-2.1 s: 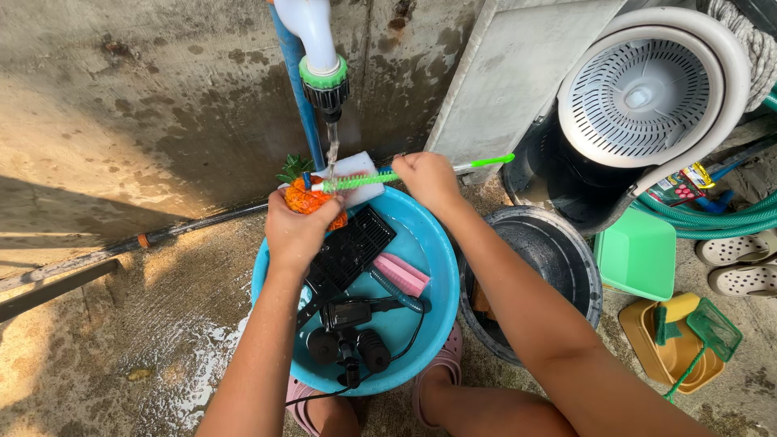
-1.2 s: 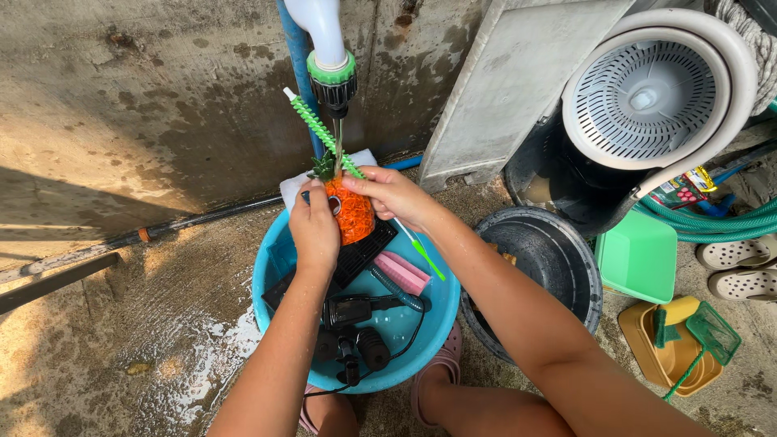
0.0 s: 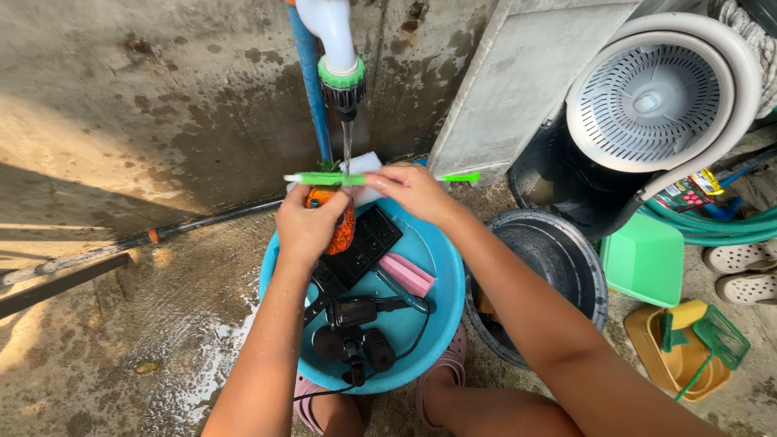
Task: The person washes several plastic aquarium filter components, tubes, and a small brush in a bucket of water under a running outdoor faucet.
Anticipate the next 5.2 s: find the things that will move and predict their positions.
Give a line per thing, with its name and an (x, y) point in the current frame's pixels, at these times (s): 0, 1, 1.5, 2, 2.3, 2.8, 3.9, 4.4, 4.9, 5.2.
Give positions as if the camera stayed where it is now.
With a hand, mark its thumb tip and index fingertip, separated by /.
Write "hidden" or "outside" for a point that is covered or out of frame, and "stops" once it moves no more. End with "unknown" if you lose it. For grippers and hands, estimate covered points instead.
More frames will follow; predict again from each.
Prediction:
orange pineapple ornament: (334, 212) (359, 204) (343, 186) (304, 185) (338, 199) (351, 208) (362, 229) (358, 209) (339, 198) (408, 197)
long green tube brush: (382, 180) (394, 164) (397, 169) (390, 174) (384, 162) (383, 176) (319, 183) (419, 202) (374, 211) (432, 201)
left hand: (345, 191)/(331, 185) (365, 187)/(359, 177) (357, 188)/(337, 169) (321, 190)/(295, 163) (355, 213)/(343, 178) (363, 227)/(360, 195) (332, 182)/(347, 185) (341, 152)/(338, 151) (307, 164)/(306, 161) (343, 166)/(339, 165)
right hand: (370, 181)/(370, 183) (396, 162)/(394, 185) (395, 151)/(378, 172) (378, 175)/(384, 185) (378, 155)/(372, 164) (369, 177)/(382, 179) (320, 177)/(315, 188) (394, 197)/(395, 189) (340, 178)/(334, 190) (398, 181)/(413, 193)

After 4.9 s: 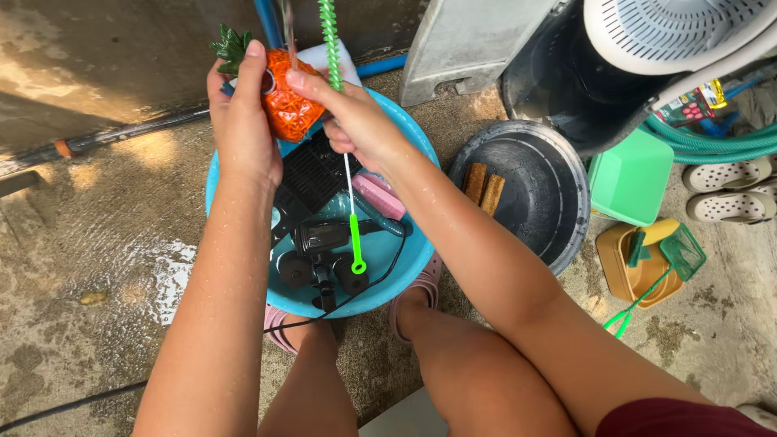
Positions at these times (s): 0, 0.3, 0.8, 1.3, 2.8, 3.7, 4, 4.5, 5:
orange pineapple ornament: (285, 95) (384, 89) (498, 198) (455, 199) stops
long green tube brush: (341, 121) (416, 112) (516, 233) (498, 188) (414, 214) stops
black ribbed foam filter: (294, 268) (294, 268) (294, 268) (298, 265) (263, 131) (276, 135) hidden hidden hidden
black ribbed foam filter: (348, 273) (348, 273) (348, 273) (348, 273) hidden (360, 113) (308, 126) (264, 143) (337, 155)
black filter pipe frame: (323, 280) (323, 280) (323, 280) (323, 280) (335, 110) (391, 76) (357, 87) (398, 69) (298, 115)
clear tube with black elbow: hidden hidden hidden hidden hidden (310, 97) (256, 70) (322, 58) (230, 10)
left hand: (247, 51)/(248, 49) (299, 59)/(295, 58) (281, 47)/(295, 65) (306, 269)/(297, 238) (246, 131)/(257, 117) (288, 145)/(261, 103) (329, 128)/(317, 115) (281, 134)/(271, 131) (311, 118)/(306, 122)
right hand: (294, 74)/(290, 95) (375, 83)/(394, 103) (500, 191)/(504, 202) (480, 168)/(485, 168) (322, 124)/(314, 107) (411, 21)/(401, 45) (386, 30)/(369, 64) (433, 12)/(416, 47) (348, 96)/(331, 103)

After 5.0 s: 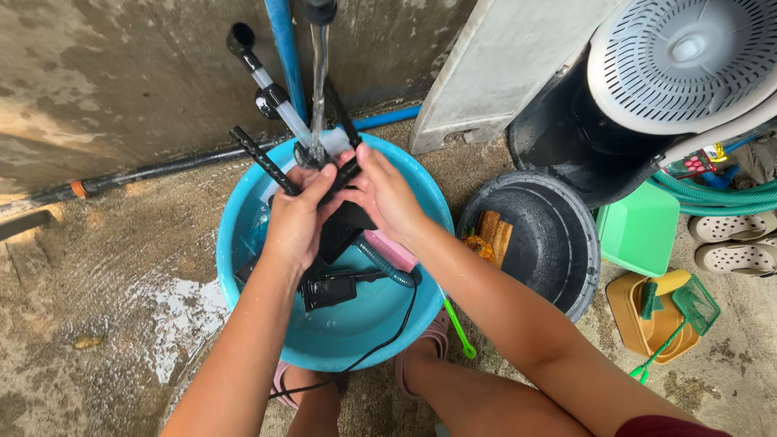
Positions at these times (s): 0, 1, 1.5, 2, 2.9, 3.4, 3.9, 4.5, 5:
long green tube brush: (449, 310) (449, 310) (449, 310) (449, 310) (449, 310) (449, 310) (449, 310) (478, 190) (454, 170)
black filter pipe frame: (316, 170) (239, 220) (230, 211) (220, 213) (306, 221) (329, 233) stops
clear tube with black elbow: (257, 73) (305, 154) (323, 157) (319, 161) (283, 141) (322, 153) (328, 151) (329, 144) (296, 141)
left hand: (327, 172)/(322, 175) (225, 181)/(236, 208) (209, 178)/(215, 198) (196, 181)/(197, 198) (309, 208)/(294, 201) (312, 159)/(330, 158) (344, 149)/(333, 178) (339, 151)/(329, 135) (320, 149)/(304, 145)
right hand: (364, 151)/(347, 157) (292, 114)/(320, 136) (330, 128)/(327, 126) (330, 123)/(331, 129) (313, 151)/(289, 138) (309, 128)/(328, 152) (398, 176)/(402, 175) (459, 184)/(447, 156) (404, 164)/(391, 145)

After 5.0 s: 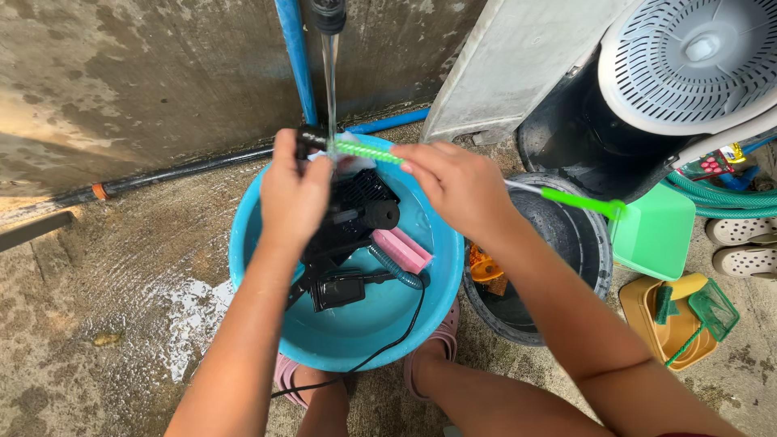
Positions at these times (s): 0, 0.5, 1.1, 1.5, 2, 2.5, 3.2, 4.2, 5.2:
long green tube brush: (455, 174) (473, 103) (415, 157) (442, 188) (425, 287) stops
clear tube with black elbow: (303, 146) (312, 183) (313, 168) (324, 158) (379, 181) (509, 218) (344, 135) (395, 151) (327, 167)
yellow and green scrub sponge: (687, 285) (687, 285) (687, 285) (687, 285) (687, 285) (687, 285) outside (398, 134) (345, 153)
left hand: (326, 153)/(311, 149) (291, 137)/(315, 164) (333, 170)/(332, 158) (342, 165)/(331, 150) (377, 149)/(384, 180) (514, 217)/(503, 232) (333, 133)/(334, 159) (391, 179)/(386, 163) (333, 187)/(317, 175)
right hand: (407, 168)/(395, 149) (341, 150)/(343, 139) (342, 152)/(332, 139) (382, 165)/(379, 157) (422, 188)/(421, 170) (573, 237)/(568, 231) (776, 327)/outside (420, 67)/(398, 108) (327, 90)/(319, 136)

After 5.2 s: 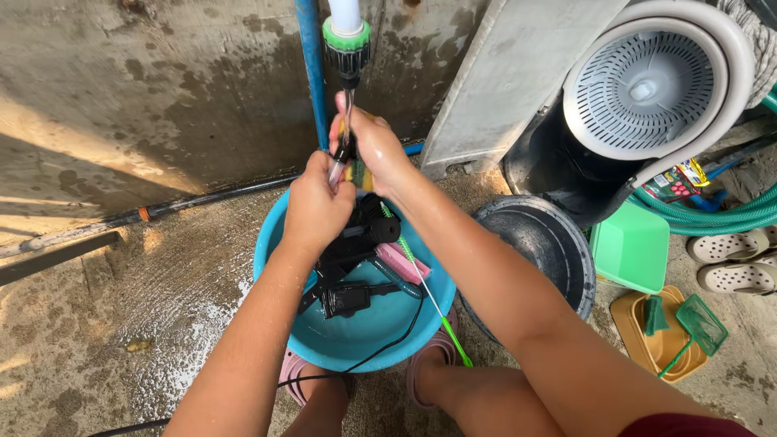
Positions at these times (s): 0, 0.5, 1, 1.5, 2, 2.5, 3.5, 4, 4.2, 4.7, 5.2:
long green tube brush: (422, 279) (422, 279) (422, 279) (422, 279) (422, 279) (422, 279) (422, 279) (422, 279) (430, 280) (548, 178) (415, 152)
clear tube with black elbow: (340, 161) (351, 150) (346, 141) (348, 154) (350, 167) (352, 181) (358, 171) (377, 171) (369, 150) (347, 151) (342, 151)
yellow and green scrub sponge: (356, 155) (364, 132) (352, 156) (342, 165) (360, 181) (381, 201) (414, 194) (398, 194) stops
left hand: (345, 179)/(331, 168) (368, 184)/(347, 148) (349, 171)/(338, 168) (322, 145)/(313, 160) (321, 144)/(317, 175) (346, 151)/(332, 171) (351, 144)/(347, 161) (350, 147)/(355, 162) (338, 135)/(350, 158) (325, 135)/(346, 151) (317, 134)/(337, 158)
right hand: (340, 92)/(333, 134) (357, 103)/(344, 115) (364, 113)/(325, 131) (324, 179)/(336, 187) (332, 172)/(340, 174) (349, 212)/(374, 199) (362, 152)/(352, 161) (415, 155)/(420, 186) (413, 265)/(417, 267) (508, 181)/(504, 183) (420, 147)/(412, 137)

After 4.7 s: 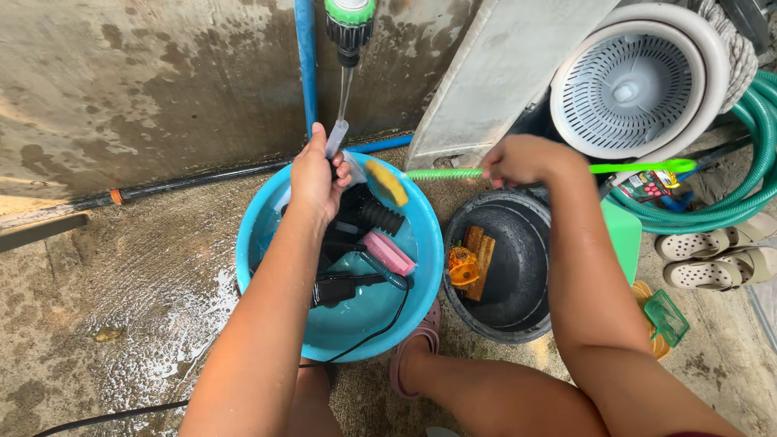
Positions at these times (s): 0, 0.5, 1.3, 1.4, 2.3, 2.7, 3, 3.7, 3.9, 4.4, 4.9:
long green tube brush: (534, 171) (420, 135) (375, 122) (382, 122) (418, 113) (405, 185) (401, 213) (401, 213) (401, 213) (401, 213) (378, 206)
clear tube with black elbow: (335, 141) (330, 141) (314, 149) (319, 154) (324, 148) (333, 133) (354, 135) (333, 157) (336, 155) (342, 151) (337, 138)
yellow and green scrub sponge: (386, 183) (386, 183) (386, 183) (386, 183) (386, 183) (386, 183) (385, 190) (354, 136) (350, 170) (370, 147) (387, 181)
left hand: (313, 123)/(334, 140) (304, 123)/(325, 147) (290, 127)/(308, 154) (295, 129)/(310, 154) (287, 129)/(306, 153) (302, 105)/(313, 141) (347, 138)/(354, 148) (330, 156)/(336, 174) (339, 162)/(325, 163) (329, 154)/(343, 162) (332, 149)/(334, 137)
right hand: (493, 175)/(488, 178) (411, 138)/(403, 127) (368, 141)/(363, 135) (369, 141)/(364, 135) (387, 135)/(384, 130) (389, 183)/(381, 179) (385, 204)/(386, 187) (331, 109)/(307, 128) (324, 121)/(303, 145) (381, 101)/(348, 110) (369, 203)/(367, 191)

